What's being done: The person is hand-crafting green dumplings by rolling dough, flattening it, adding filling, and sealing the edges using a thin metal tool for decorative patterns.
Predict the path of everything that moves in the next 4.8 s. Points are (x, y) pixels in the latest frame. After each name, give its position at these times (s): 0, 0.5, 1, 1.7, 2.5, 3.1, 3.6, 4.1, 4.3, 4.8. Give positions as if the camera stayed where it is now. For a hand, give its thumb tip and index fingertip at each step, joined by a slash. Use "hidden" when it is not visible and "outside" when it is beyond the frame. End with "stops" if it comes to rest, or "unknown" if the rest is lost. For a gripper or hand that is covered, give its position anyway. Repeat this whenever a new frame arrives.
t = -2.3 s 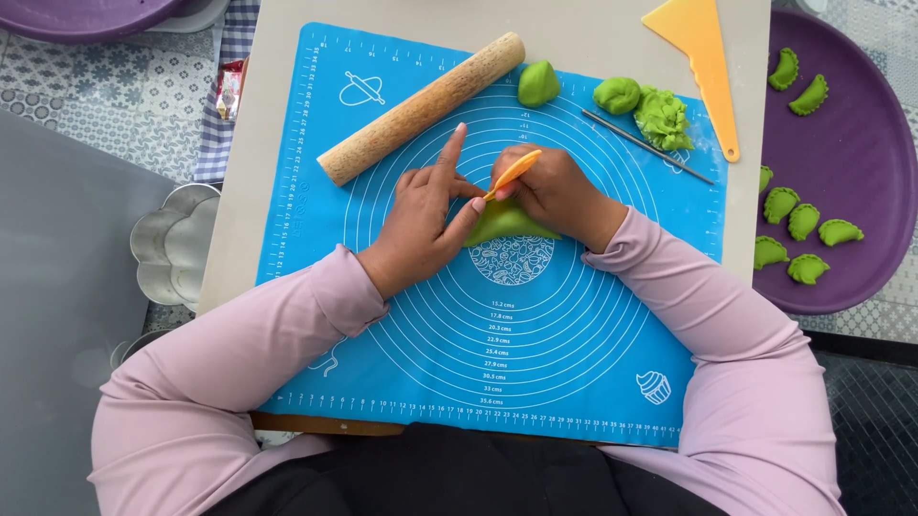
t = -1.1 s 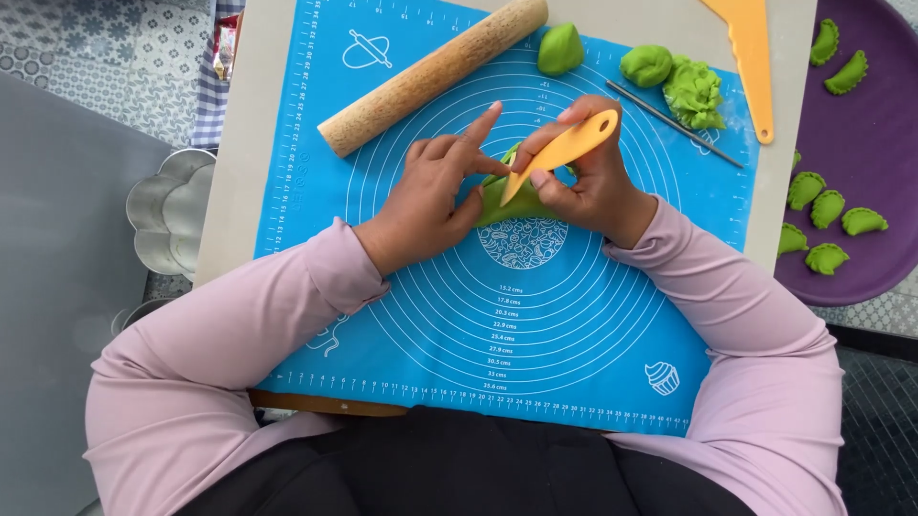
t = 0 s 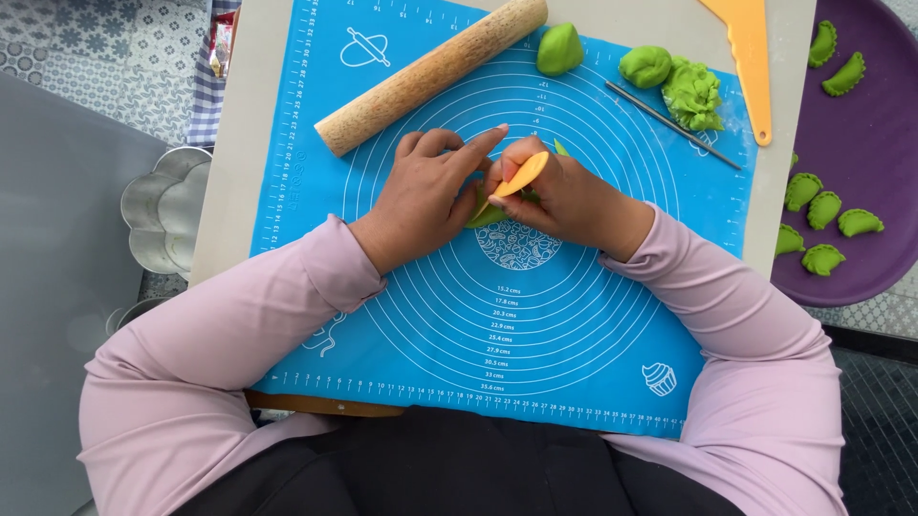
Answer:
small orange plastic scraper: (516, 179) (512, 170) (514, 166) (526, 205) (508, 195) (572, 70) (524, 100) (636, 118) (601, 143) (586, 158)
long green dough trimming: (502, 157) (502, 157) (502, 157) (502, 157) (484, 161) (469, 188) (476, 178) (474, 182) stops
left hand: (474, 183)/(501, 133) (479, 182)/(500, 120) (478, 182)/(500, 129) (470, 187)/(490, 127) (463, 184)/(465, 181) (480, 230)/(472, 193) (482, 191)/(492, 158) (485, 188)/(496, 157) (477, 186)/(481, 168) (476, 188)/(478, 172)
right hand: (494, 190)/(505, 169) (496, 188)/(503, 167) (499, 182)/(508, 161) (497, 215)/(509, 196) (486, 211)/(489, 192) (566, 99)/(595, 27) (536, 125)/(540, 90) (611, 121)/(635, 85) (587, 140)/(597, 117) (566, 154)/(574, 142)

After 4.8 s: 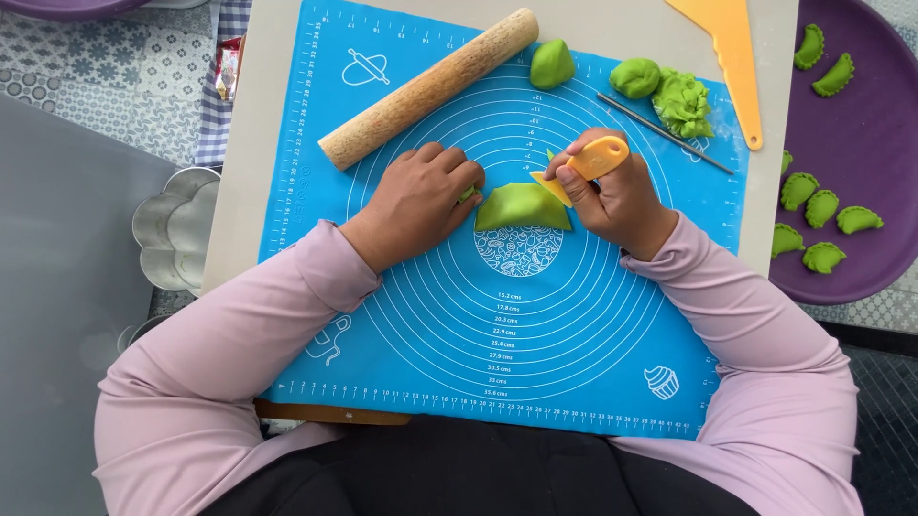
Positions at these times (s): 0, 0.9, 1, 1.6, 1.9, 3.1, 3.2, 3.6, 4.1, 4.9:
small orange plastic scraper: (581, 166) (599, 165) (596, 166) (645, 169) (696, 121) (736, 302) stops
folded green dumpling: (522, 208) (522, 208) (522, 208) (522, 208) (522, 208) (522, 208) (522, 208) (522, 208) (522, 208) (544, 212)
long green dough trimming: (468, 192) (473, 189) (472, 189) hidden hidden (449, 147) (452, 148) (563, 175) hidden hidden
small green dough trimming: (551, 155) (551, 155) (551, 155) (551, 155) (551, 155) hidden hidden (567, 177) hidden hidden
left hand: (476, 198)/(477, 182) (479, 197)/(483, 176) (480, 197)/(483, 176) (480, 192)/(482, 178) (477, 170)/(471, 175) (439, 163)/(465, 120) (444, 161)/(470, 122) (547, 187)/(583, 135) (552, 193)/(571, 111) (554, 251)/(558, 205)
right hand: (561, 162)/(568, 151) (560, 166)/(565, 158) (561, 166)/(564, 158) (584, 156)/(592, 148) (656, 109)/(659, 87) (559, 157)/(558, 157) (557, 155)/(556, 157) (540, 218)/(536, 196) (618, 122)/(599, 107) (693, 99)/(684, 43)

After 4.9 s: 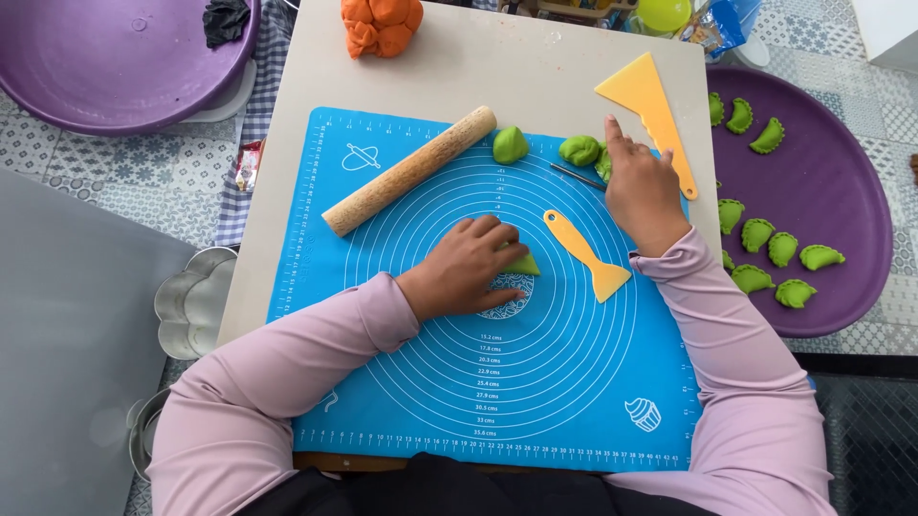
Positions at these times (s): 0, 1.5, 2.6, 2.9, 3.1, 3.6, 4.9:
folded green dumpling: (516, 262) (503, 210) (480, 238) (482, 243) (492, 263) (490, 276) (493, 268)
left hand: (524, 293)/(524, 253) (499, 206)/(503, 183) (476, 239)/(482, 212) (493, 268)/(484, 205) (504, 287)/(484, 204) (508, 291)/(511, 276) (503, 282)/(509, 272)
right hand: (624, 163)/(610, 123) (511, 212)/(490, 199) (519, 216)/(487, 197) (501, 231)/(492, 228) (509, 237)/(501, 240) (493, 247)/(491, 255) (501, 238)/(484, 237)

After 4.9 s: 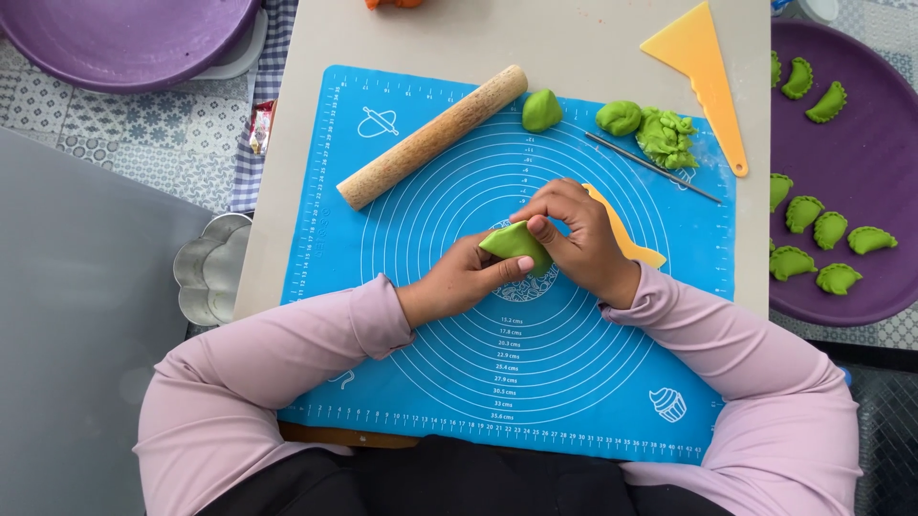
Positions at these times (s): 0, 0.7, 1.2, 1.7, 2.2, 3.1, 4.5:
folded green dumpling: (516, 247) (517, 257) (519, 255) (522, 264) (503, 229) (514, 211) (522, 264)
left hand: (528, 264)/(534, 253) (532, 273)/(535, 263) (525, 274)/(532, 264) (533, 280)/(541, 277) (510, 248)/(520, 200) (471, 196)/(505, 179) (480, 273)/(493, 228)
right hand: (530, 219)/(510, 216) (512, 231)/(509, 243) (535, 222)/(501, 237) (503, 254)/(500, 257) (527, 258)/(511, 170) (518, 229)/(502, 213) (550, 268)/(541, 237)

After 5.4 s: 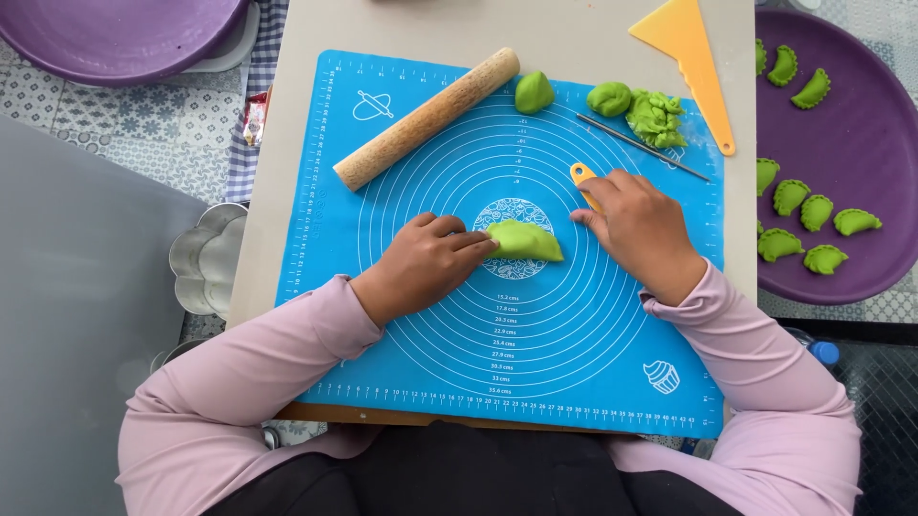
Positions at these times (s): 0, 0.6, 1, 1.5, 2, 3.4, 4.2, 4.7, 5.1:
small orange plastic scraper: (590, 188) (598, 197) (613, 205) stops
thin metal rod: (643, 148) (643, 148) (643, 148) (627, 139) (624, 145) (569, 178) (545, 178) (514, 156) (490, 169)
left hand: (476, 258)/(495, 247) (485, 273)/(507, 231) (495, 297)/(512, 222) (495, 289)/(510, 220) (497, 291)/(511, 230) (492, 272)/(489, 225) (474, 245)/(467, 250) (467, 243)/(473, 227) (429, 187)/(439, 186)
right hand: (577, 212)/(582, 189) (587, 193)/(595, 170) (640, 156)/(653, 129) (627, 152)/(636, 134) (621, 147)/(627, 137) (574, 165)/(671, 90) (512, 204)/(500, 214) (529, 153)/(523, 157) (517, 158)/(507, 164)

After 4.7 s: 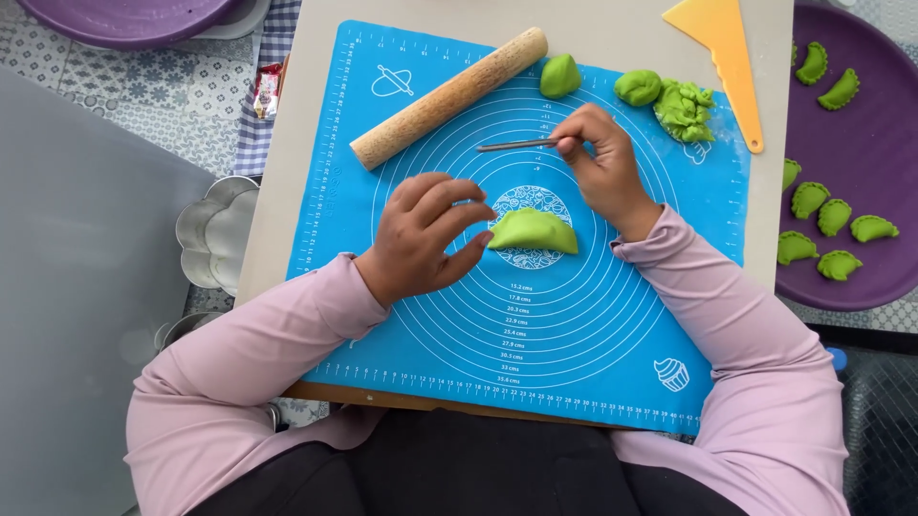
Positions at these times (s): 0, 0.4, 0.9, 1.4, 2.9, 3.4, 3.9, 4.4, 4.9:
thin metal rod: (542, 143) (517, 156) (510, 189) (507, 213) (503, 214) (504, 207) (506, 206) (507, 214) (511, 212)
left hand: (489, 231)/(496, 215) (452, 171)/(462, 171) (472, 240)/(475, 228) (477, 281)/(480, 269) (488, 273)/(467, 238) (476, 266)/(455, 225) (461, 256)/(434, 236) (475, 249)/(456, 247) (478, 241)/(467, 248)
right hand: (557, 141)/(548, 145) (543, 146)/(531, 151) (535, 154)/(533, 150) (522, 179)/(523, 179) (504, 190)/(518, 172) (501, 187)/(526, 165) (527, 209)/(520, 176) (530, 203)/(532, 191) (527, 202)/(536, 189)

